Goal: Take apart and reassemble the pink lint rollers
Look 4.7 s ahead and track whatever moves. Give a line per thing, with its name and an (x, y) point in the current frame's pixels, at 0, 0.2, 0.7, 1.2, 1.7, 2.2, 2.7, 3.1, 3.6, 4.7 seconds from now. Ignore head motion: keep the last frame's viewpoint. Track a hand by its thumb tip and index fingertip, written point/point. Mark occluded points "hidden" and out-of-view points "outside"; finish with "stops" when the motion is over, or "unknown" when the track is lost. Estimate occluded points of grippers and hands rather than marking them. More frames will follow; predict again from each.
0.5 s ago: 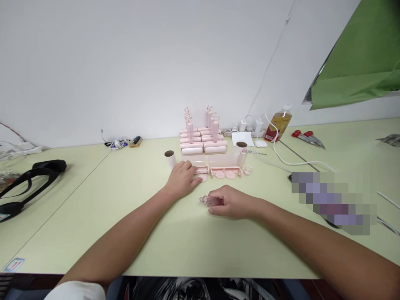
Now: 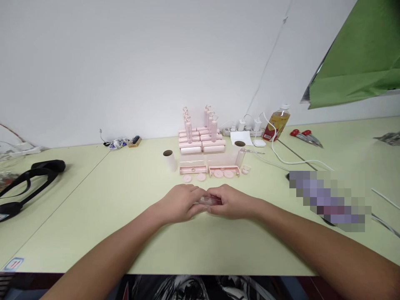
clear pink roller handle: (210, 200) (195, 194) (203, 199) (189, 184) (185, 187) (183, 180) stops
pink handle cap with loop: hidden (216, 194) (208, 197) (209, 199) (206, 196) (206, 197) (206, 197) (205, 200) (180, 190) hidden
left hand: (205, 208)/(205, 199) (189, 196)/(188, 196) (208, 204)/(205, 202) (190, 191)/(191, 186) (181, 193)/(193, 182) (188, 183)/(185, 166) (185, 179)/(182, 163) (193, 188)/(194, 178) (180, 195)/(177, 197) (174, 172)/(174, 168)
right hand: (209, 209)/(212, 207) (209, 201)/(218, 203) (206, 199)/(218, 209) (206, 200)/(218, 209) (205, 199)/(221, 200) (205, 199)/(221, 200) (204, 198)/(220, 201) (204, 203)/(220, 206) (207, 210)/(212, 213) (207, 205)/(209, 209)

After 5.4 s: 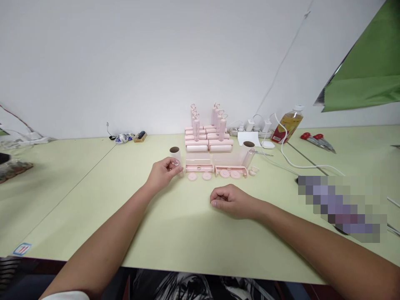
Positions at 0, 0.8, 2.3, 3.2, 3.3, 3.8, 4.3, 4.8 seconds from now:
white lint roll: (176, 154) (176, 156) (215, 183) (214, 183) (214, 184) (214, 183) (212, 189) (212, 189)
round pink end cap: (193, 177) (193, 177) (195, 179) (189, 193) (190, 192) (189, 181) (196, 181) (197, 184)
left hand: (182, 167)/(178, 165) (170, 160)/(173, 150) (199, 182)/(200, 175) (189, 198)/(188, 195) (190, 195)/(191, 192) (190, 187)/(185, 188) (198, 189)/(194, 182) (199, 192)/(197, 184)
right hand: (213, 204)/(214, 208) (212, 204)/(214, 208) (214, 198)/(211, 187) (214, 198)/(212, 189) (214, 199)/(212, 189) (214, 198)/(212, 189) (214, 203)/(208, 191) (214, 204)/(207, 191)

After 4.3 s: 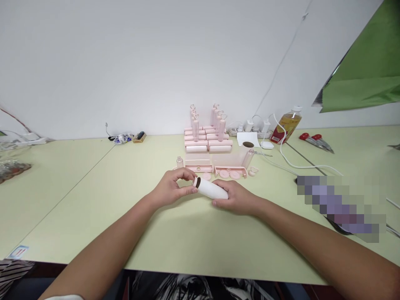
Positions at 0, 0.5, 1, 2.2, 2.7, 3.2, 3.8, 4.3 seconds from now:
white lint roll: (211, 189) (211, 190) (213, 185) (190, 190) (190, 185) (189, 177) (193, 177) (204, 186)
round pink end cap: (206, 176) (206, 176) hidden (205, 181) (210, 195) (210, 195) (219, 191) (221, 191)
left hand: (198, 190)/(193, 183) (199, 192)/(196, 185) (195, 183)/(186, 160) (186, 177)/(186, 173) (183, 170)/(180, 170) (178, 166)/(175, 166) (183, 169)/(177, 168) (200, 187)/(192, 178)
right hand: (214, 203)/(207, 191) (214, 205)/(207, 192) (213, 199)/(210, 188) (207, 195)/(204, 184) (209, 201)/(202, 190) (212, 201)/(215, 202) (219, 194)/(214, 194) (218, 174)/(212, 178)

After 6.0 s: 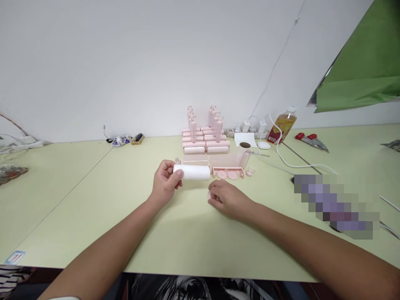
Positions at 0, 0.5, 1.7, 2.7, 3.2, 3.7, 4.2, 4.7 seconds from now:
white lint roll: (192, 172) (193, 177) (202, 179) (201, 193) (197, 189) (201, 196) (181, 176) (182, 174)
round pink end cap: (211, 194) (220, 194) (218, 179) hidden hidden hidden hidden hidden
pink roller frame: (198, 169) (198, 169) (198, 169) (198, 169) (198, 169) (198, 172) (199, 176) (199, 191)
left hand: (182, 169)/(175, 169) (181, 169)/(179, 170) (189, 170)/(194, 178) (211, 204)/(209, 182) (203, 197)/(202, 171) (205, 209)/(207, 179) (188, 183)/(180, 156) (187, 176)/(181, 159)
right hand: (211, 199)/(216, 203) (219, 197)/(222, 196) (216, 190)/(217, 181) (211, 201)/(206, 175) (211, 186)/(210, 168) (208, 187)/(206, 173) (210, 191)/(207, 186) (213, 197)/(210, 192)

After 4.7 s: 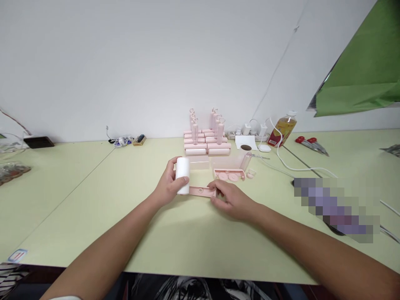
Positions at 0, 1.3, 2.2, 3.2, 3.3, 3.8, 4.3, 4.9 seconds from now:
white lint roll: (183, 175) (199, 198) (202, 203) (199, 202) (199, 201) (199, 196) (207, 197) (205, 194)
pink roller frame: (201, 192) (204, 211) (216, 202) (214, 204) (214, 204) (213, 195) (220, 196) (220, 195)
left hand: (188, 177)/(183, 160) (198, 208)/(209, 183) (211, 212)/(204, 204) (210, 217)/(195, 201) (210, 216)/(195, 201) (209, 207)/(194, 196) (215, 207)/(204, 195) (213, 202)/(204, 187)
right hand: (214, 199)/(211, 194) (211, 187)/(209, 197) (214, 206)/(216, 209) (207, 214)/(217, 213) (206, 214)/(215, 212) (207, 205)/(207, 196) (207, 198)/(208, 190) (207, 199)/(206, 187)

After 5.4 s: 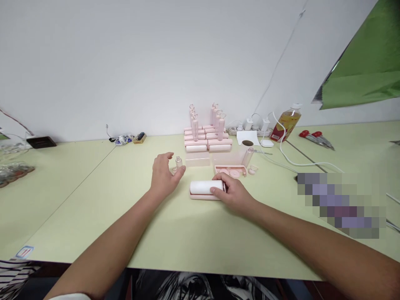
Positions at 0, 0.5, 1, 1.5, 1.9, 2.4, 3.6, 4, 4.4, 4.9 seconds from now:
clear pink roller handle: (179, 164) (179, 164) (181, 165) (215, 208) (214, 189) (212, 194) (217, 199) (208, 183) (208, 196) (200, 189)
pink handle cap with loop: (174, 171) (176, 170) (177, 173) (182, 179) (189, 188) (192, 189) (201, 196) (187, 181) hidden hidden
pink roller frame: (205, 197) (204, 196) (205, 196) (206, 198) (206, 198) (206, 198) (206, 198) (206, 198) (209, 195) (212, 191)
left hand: (182, 167)/(174, 156) (185, 172)/(178, 169) (183, 174)/(179, 175) (208, 215)/(206, 210) (197, 170)/(189, 181) (197, 182)/(195, 181) (210, 199)/(196, 207) (195, 184)/(190, 188) (208, 206)/(208, 197) (201, 197)/(204, 194)
right hand: (212, 189)/(214, 186) (212, 192)/(213, 186) (217, 189)/(214, 181) (213, 216)/(209, 207) (220, 194)/(216, 187) (215, 202)/(210, 195) (211, 206)/(217, 208) (221, 180)/(218, 181) (214, 203)/(206, 192) (214, 192)/(208, 180)

